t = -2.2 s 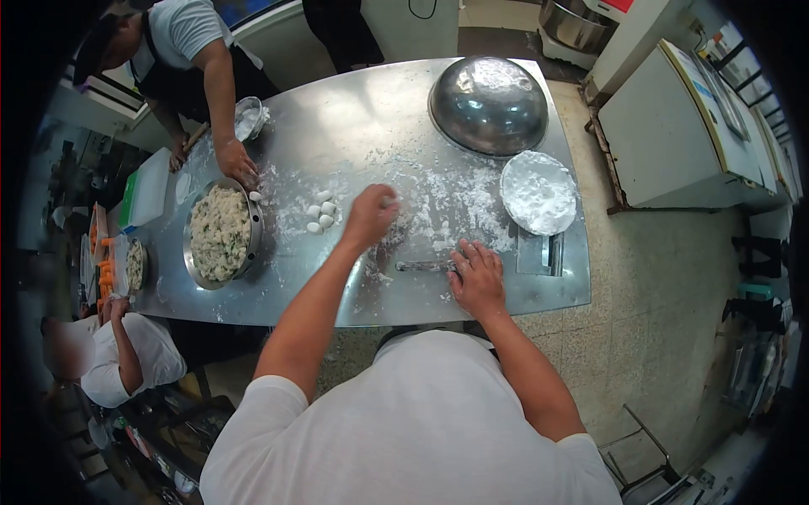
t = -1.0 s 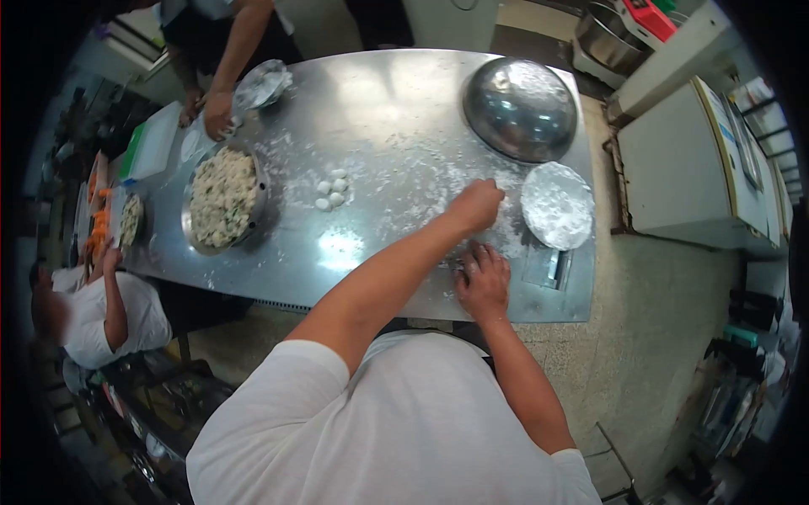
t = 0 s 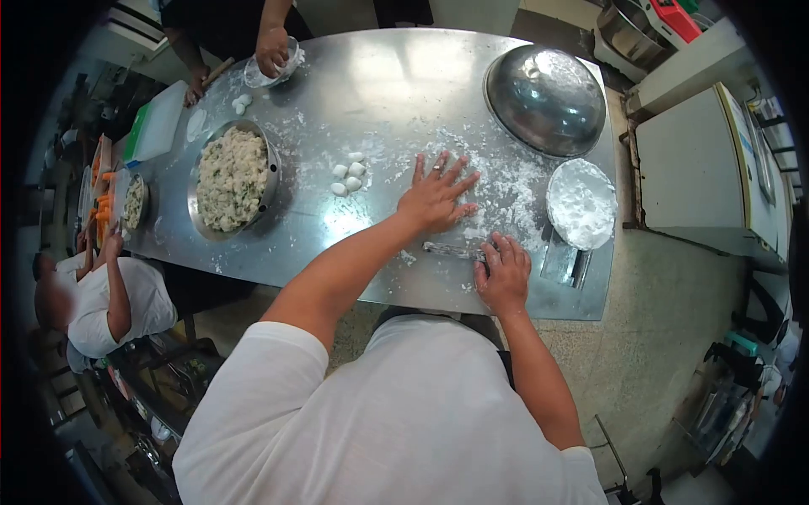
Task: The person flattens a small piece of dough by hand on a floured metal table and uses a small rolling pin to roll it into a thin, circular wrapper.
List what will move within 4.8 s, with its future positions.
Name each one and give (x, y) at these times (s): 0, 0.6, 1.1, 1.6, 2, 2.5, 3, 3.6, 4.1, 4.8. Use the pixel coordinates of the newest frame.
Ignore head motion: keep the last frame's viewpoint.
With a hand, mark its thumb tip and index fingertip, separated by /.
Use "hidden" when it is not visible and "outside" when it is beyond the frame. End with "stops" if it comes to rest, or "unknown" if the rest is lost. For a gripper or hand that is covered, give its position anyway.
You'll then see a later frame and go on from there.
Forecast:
small rolling pin: (463, 251) (463, 251) (466, 268) (465, 267) (462, 276) (462, 275) (459, 274) (454, 241) (455, 243) (459, 271)
piece of white dough: (446, 198) (454, 188) (445, 255) (443, 252) (443, 247) (440, 244) (438, 247) (436, 228) (439, 230) (437, 246)
left hand: (472, 202)/(476, 168) (452, 200)/(457, 189) (439, 249)/(440, 241) (438, 242)/(433, 236) (437, 238)/(432, 231) (433, 233)/(430, 230) (433, 240)/(429, 237) (430, 230)/(427, 225) stops
right hand: (481, 261)/(485, 243) (481, 261)/(486, 243) (460, 262)/(476, 230) (454, 262)/(469, 227) (453, 263)/(467, 230) (454, 262)/(469, 227) (455, 267)/(472, 232) (446, 209)/(468, 176) (449, 205)/(471, 171) (455, 259)/(472, 226)

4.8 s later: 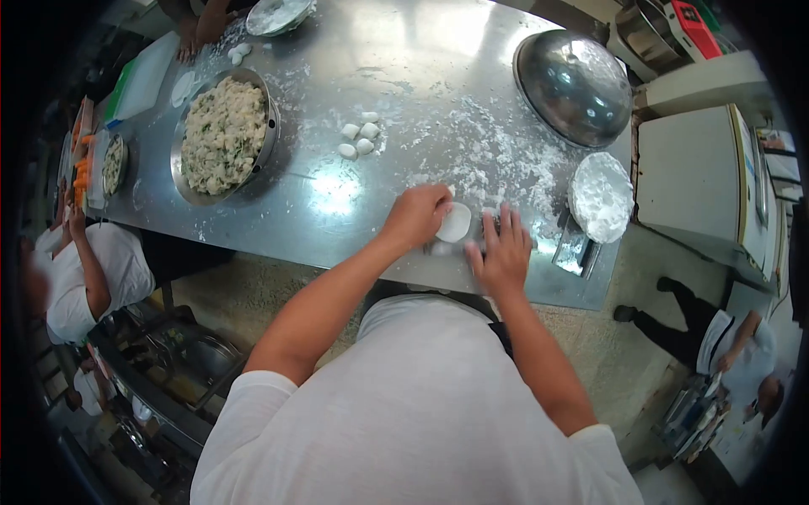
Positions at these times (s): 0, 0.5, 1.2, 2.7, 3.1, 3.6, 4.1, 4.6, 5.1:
small rolling pin: (468, 249) (469, 257) (465, 227) (474, 243) (478, 254) stops
piece of white dough: (454, 222) (455, 224) (454, 207) (468, 214) (464, 215) (464, 218) (460, 221) stops
right hand: (470, 238)/(491, 205) (468, 247)/(489, 213) (468, 201)/(491, 168) (480, 225)/(501, 193) (478, 241)/(497, 208) (479, 244)/(498, 211) (476, 249)/(493, 216) (476, 251)/(493, 217) (476, 260)/(492, 226)

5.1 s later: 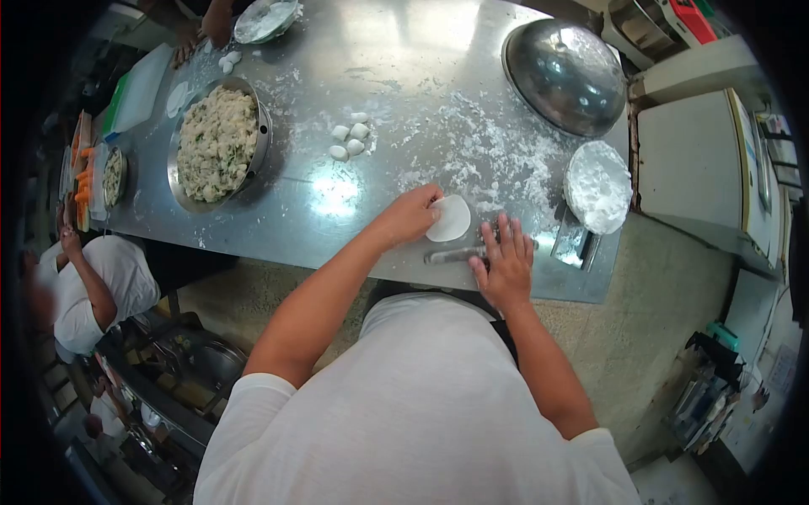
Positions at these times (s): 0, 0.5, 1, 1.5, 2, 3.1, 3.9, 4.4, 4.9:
small rolling pin: (471, 254) (468, 251) (467, 256) (463, 236) stops
piece of white dough: (447, 218) (445, 220) (444, 218) (431, 201) (305, 91) stops
piece of white dough: (340, 133) (340, 133) (340, 133) (340, 133) (343, 135) (592, 199) (509, 187) (447, 182) (454, 179)
left hand: (437, 209)/(437, 197) (433, 210)/(435, 194) (432, 212)/(432, 199) (432, 198)/(431, 185) (349, 133)/(342, 126) (577, 199)/(583, 194) (590, 189)/(590, 185) (447, 185)/(450, 170) (483, 169)/(488, 135)
right hand: (472, 256)/(486, 221) (471, 251)/(484, 216) (468, 252)/(479, 217) (472, 235)/(483, 206) (473, 231)/(485, 204) (479, 236)/(493, 212) (479, 235)/(485, 210) stops

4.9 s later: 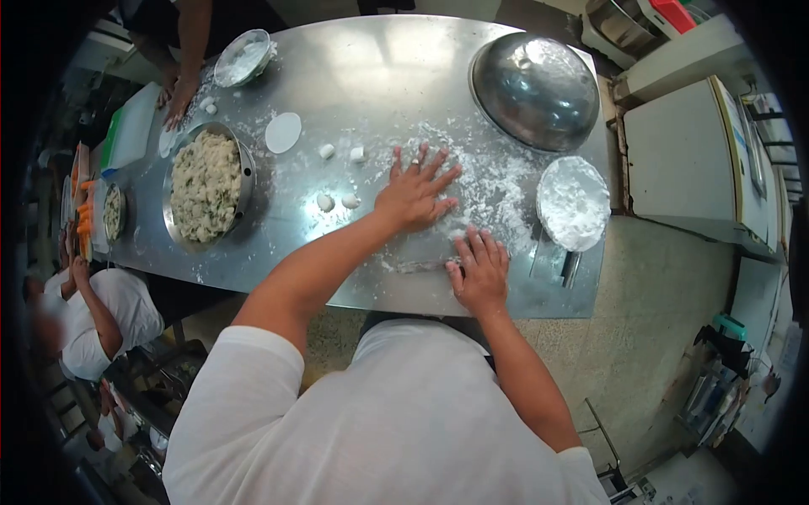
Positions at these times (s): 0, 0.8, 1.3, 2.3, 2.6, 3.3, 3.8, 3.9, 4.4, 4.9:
small rolling pin: (439, 265) (439, 265) (443, 228) (440, 246) (437, 246) (442, 261) (443, 270) stops
piece of white dough: (425, 211) (435, 206) (425, 239) (426, 237) (421, 234) (427, 242) (424, 244) (426, 251) stops
left hand: (454, 197)/(457, 163) (432, 197)/(426, 190) (427, 212)/(420, 206) (425, 226)/(419, 221) (419, 227)/(413, 223) (420, 225)/(418, 217) (416, 226)/(413, 218) (416, 241)/(414, 235) stops
right hand: (452, 259)/(461, 234) (452, 259)/(461, 236) (440, 197)/(462, 162) (435, 222)/(456, 186) (431, 204)/(452, 167) (440, 248)/(456, 213) (444, 258)/(459, 224) (443, 269)/(459, 232) (442, 261)/(458, 226) (440, 258)/(453, 223)

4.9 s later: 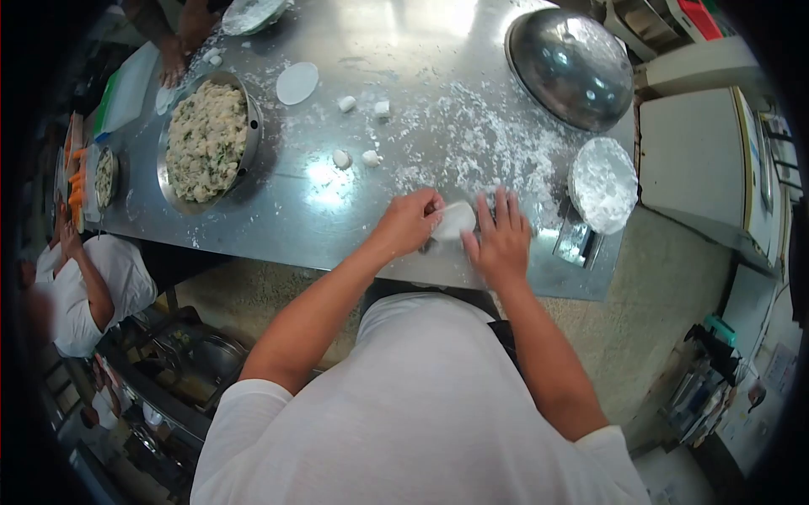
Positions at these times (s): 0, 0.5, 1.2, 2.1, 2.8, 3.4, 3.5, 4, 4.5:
small rolling pin: (460, 244) (460, 244) (461, 217) (460, 217) (464, 254) (466, 239) stops
piece of white dough: (454, 221) (452, 221) (450, 200) (448, 198) (439, 221) (410, 178) (360, 114) (298, 83) (298, 83)
piece of white dough: (346, 104) (346, 104) (346, 104) (346, 104) (346, 104) (346, 104) (346, 103) (346, 103) (589, 184)
left hand: (439, 212)/(438, 202) (439, 212)/(438, 202) (441, 194)/(442, 180) (444, 188)/(443, 172) (430, 210)/(433, 200) (401, 165)/(401, 154) (338, 106)/(338, 96) (347, 109)/(344, 88) (585, 192)/(593, 182)
right hand: (465, 227)/(482, 191) (466, 221)/(486, 185) (466, 185)/(489, 149) (463, 178)/(485, 144) (467, 246)/(482, 209) (473, 232)/(486, 202) stops

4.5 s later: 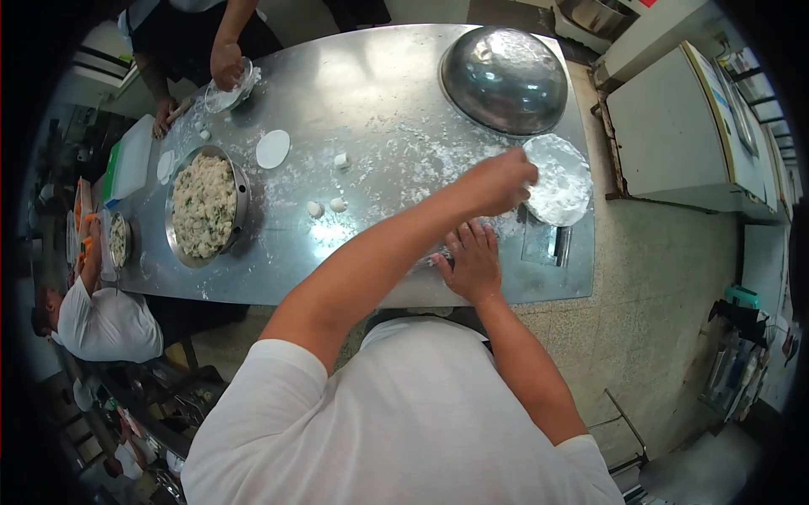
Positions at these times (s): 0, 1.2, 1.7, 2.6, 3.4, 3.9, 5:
small rolling pin: (440, 258) (440, 258) (440, 258) (440, 258) (440, 258) (440, 258) (417, 229)
piece of white dough: (528, 181) (402, 207) (400, 209) (397, 214) (427, 189) (453, 178) (406, 225)
left hand: (526, 189)/(532, 178) (394, 215)/(394, 204) (432, 187)/(430, 155) (394, 206)/(394, 193) (424, 182)/(425, 176) (448, 178)/(455, 174) (401, 215)/(397, 207)

